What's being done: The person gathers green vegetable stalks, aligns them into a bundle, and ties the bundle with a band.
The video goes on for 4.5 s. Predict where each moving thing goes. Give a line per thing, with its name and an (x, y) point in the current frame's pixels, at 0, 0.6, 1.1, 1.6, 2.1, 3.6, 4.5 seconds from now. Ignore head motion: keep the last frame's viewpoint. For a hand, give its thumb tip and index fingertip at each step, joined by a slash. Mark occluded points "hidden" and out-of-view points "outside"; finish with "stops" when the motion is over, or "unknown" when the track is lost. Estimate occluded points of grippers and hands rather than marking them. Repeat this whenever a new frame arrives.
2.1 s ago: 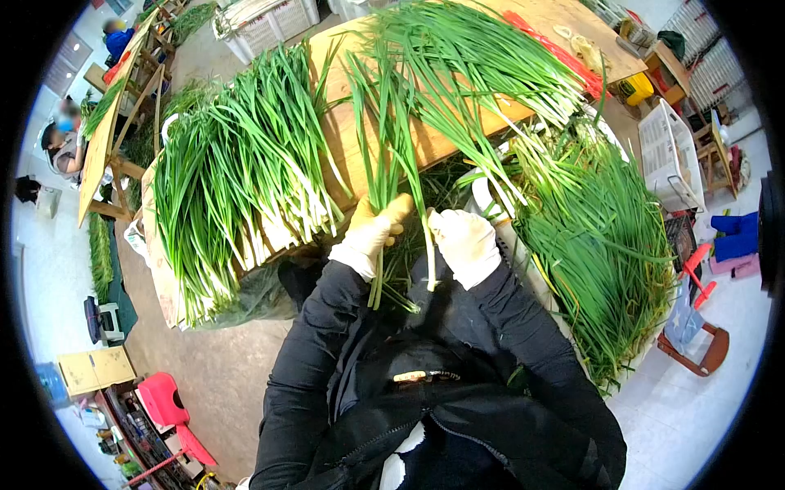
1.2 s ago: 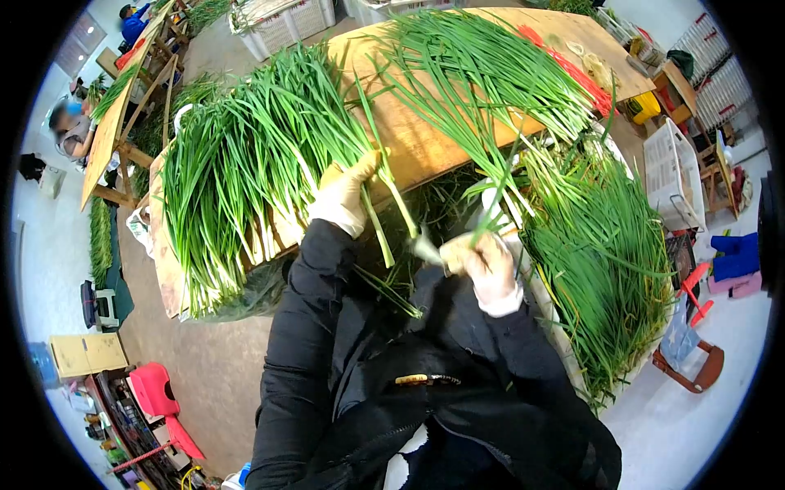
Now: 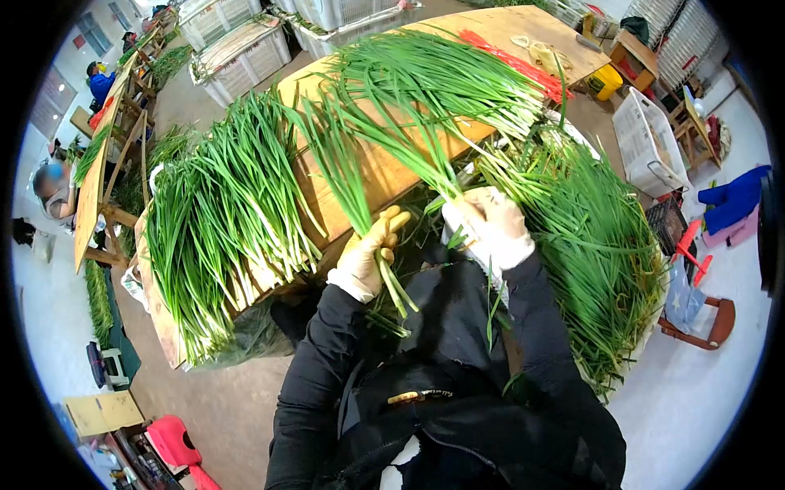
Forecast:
small bunch of green stalks: (350, 190) (351, 192) (346, 203) (345, 208) (362, 154) hidden hidden
few loose green stalks: (415, 153) (413, 156) (355, 213) hidden hidden hidden hidden
thick bunch of green stalks: hidden hidden hidden hidden hidden (238, 187) (308, 199)
left hand: (382, 221)/(394, 209) (369, 220)/(383, 208) (369, 230)/(381, 224) (360, 246)/(373, 237) (399, 190)/(378, 164) (253, 226)/(199, 215) (345, 255)/(343, 245)
right hand: (458, 214)/(462, 211) (456, 217)/(459, 207) (406, 270)/(403, 255) (425, 184)/(418, 186) (393, 242)/(386, 215) (332, 171)/(328, 171) (373, 256)/(366, 239)

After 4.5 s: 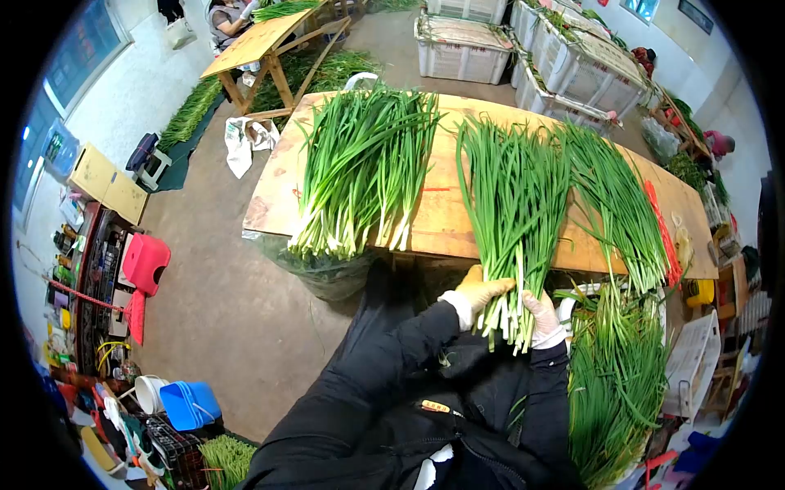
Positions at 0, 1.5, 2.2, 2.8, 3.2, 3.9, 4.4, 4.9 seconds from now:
thick bunch of green stalks: (513, 220) (486, 224) (487, 229) (479, 212) (484, 216) (483, 215) (491, 216) (497, 222)
left hand: (513, 280)/(506, 272) (476, 264)/(494, 273) (478, 248)/(501, 261) (495, 272)/(503, 263) (499, 276)/(507, 267) (497, 272)/(504, 261) (514, 269)/(517, 267) (514, 270)/(518, 269)
right hand: (524, 296)/(519, 279) (505, 286)/(507, 282) (587, 269)/(576, 272) (538, 285)/(529, 289) (550, 286)/(587, 264) (619, 275)/(617, 260) (548, 265)/(556, 260) (550, 280)/(556, 283)

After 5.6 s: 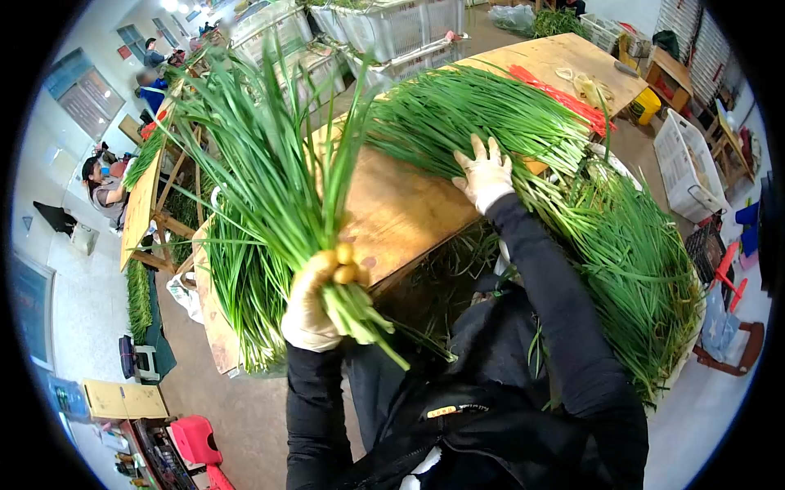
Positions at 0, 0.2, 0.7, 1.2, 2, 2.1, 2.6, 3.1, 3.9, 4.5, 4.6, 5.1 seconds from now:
thick bunch of green stalks: (294, 208) (379, 237) (387, 258) (285, 93) (258, 132) (267, 137) (292, 118) (391, 202) (383, 250) (373, 144) (402, 136) (301, 199)
left hand: (323, 258)/(344, 246) (414, 297)/(423, 286) (453, 338)/(443, 318) (351, 138)/(303, 83) (297, 131)/(284, 116) (299, 127)/(289, 113) (328, 139)/(305, 121) (335, 221)/(333, 210) (421, 317)/(416, 301) (400, 266)/(361, 226) (398, 254)/(362, 218) (330, 294)/(323, 283)
right hand: (460, 176)/(458, 150) (448, 258)/(434, 260) (389, 314)/(388, 301) (303, 179)/(294, 140) (393, 244)/(388, 169) (366, 234)/(368, 181) (363, 230)/(356, 214) (410, 273)/(394, 278) (430, 354)/(424, 337) (358, 247)/(357, 218) (362, 246)/(360, 214) (299, 213)/(294, 203)

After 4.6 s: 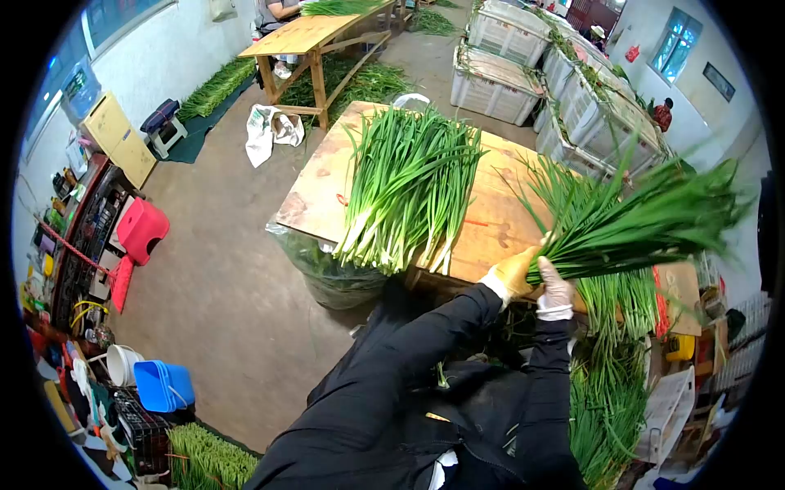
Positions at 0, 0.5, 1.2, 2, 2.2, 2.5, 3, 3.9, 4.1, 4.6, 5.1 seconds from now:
thick bunch of green stalks: (619, 233) (547, 198) (430, 164) (420, 177) hidden hidden hidden hidden hidden hidden hidden
left hand: (536, 288)/(539, 243) (485, 269)/(483, 256) (415, 207)/(425, 199) (420, 225)/(426, 221) (419, 224)/(426, 219) (435, 236)/(446, 222) (424, 239)/(435, 230) (402, 261)/(401, 207) (376, 222)/(370, 174) (408, 203)/(379, 172) (404, 192)/(372, 152)
right hand: (536, 262)/(551, 243) (538, 204)/(534, 193) (430, 150)/(423, 152) (419, 255)/(451, 226) (426, 260)/(452, 229) (397, 282)/(417, 251) (546, 263)/(550, 247) (409, 201)/(451, 193) (417, 203)/(459, 191) (403, 207)/(449, 190) (404, 208)/(449, 189)

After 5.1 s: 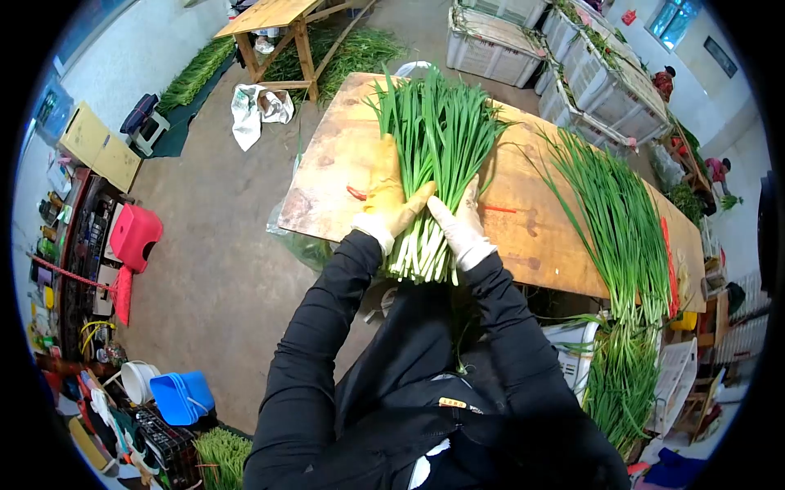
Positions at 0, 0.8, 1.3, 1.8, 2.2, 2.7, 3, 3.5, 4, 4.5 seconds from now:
small bunch of green stalks: hidden hidden (609, 239) (574, 251) (582, 280) (679, 195) (713, 177) (631, 162) (613, 190) (575, 266)
left hand: (429, 186)/(387, 138) (393, 203)/(384, 157) (582, 300)/(574, 307) (571, 296)/(570, 300) (577, 332)/(577, 342) (584, 284)/(581, 279) (622, 264)/(628, 219) (621, 226)/(622, 210) (632, 236)/(633, 226) (552, 302)/(533, 278)
right hand: (429, 204)/(475, 176) (567, 275)/(578, 258) (613, 295)/(613, 294) (584, 313)/(585, 311) (575, 303)/(552, 300) (689, 199)/(680, 169) (723, 180)/(718, 155) (593, 273)/(625, 215) (553, 248)/(559, 233) (541, 319)/(532, 319)

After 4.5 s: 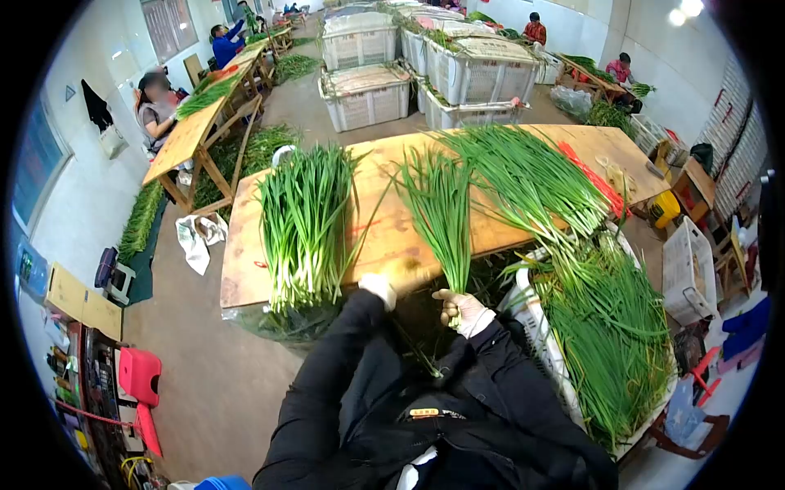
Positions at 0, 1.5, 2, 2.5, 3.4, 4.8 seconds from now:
small bunch of green stalks: (448, 233) (281, 198) hidden hidden hidden hidden
large bundle of green stalks: (304, 227) (304, 227) (309, 221) (309, 219) (305, 222) (291, 211)
red tie band: (362, 229) (362, 229) (362, 229) (362, 229) (362, 229) (260, 262)
left hand: (435, 272)/(420, 263) (279, 234)/(284, 220) (309, 249)/(314, 236) (335, 241)/(342, 231) (327, 262)/(339, 260) (327, 216)/(326, 205)
right hand: (441, 291)/(436, 296) (286, 189)/(277, 192) (350, 192)/(355, 206) (331, 252)/(326, 247) (330, 302)/(348, 284) (340, 236)/(342, 231)

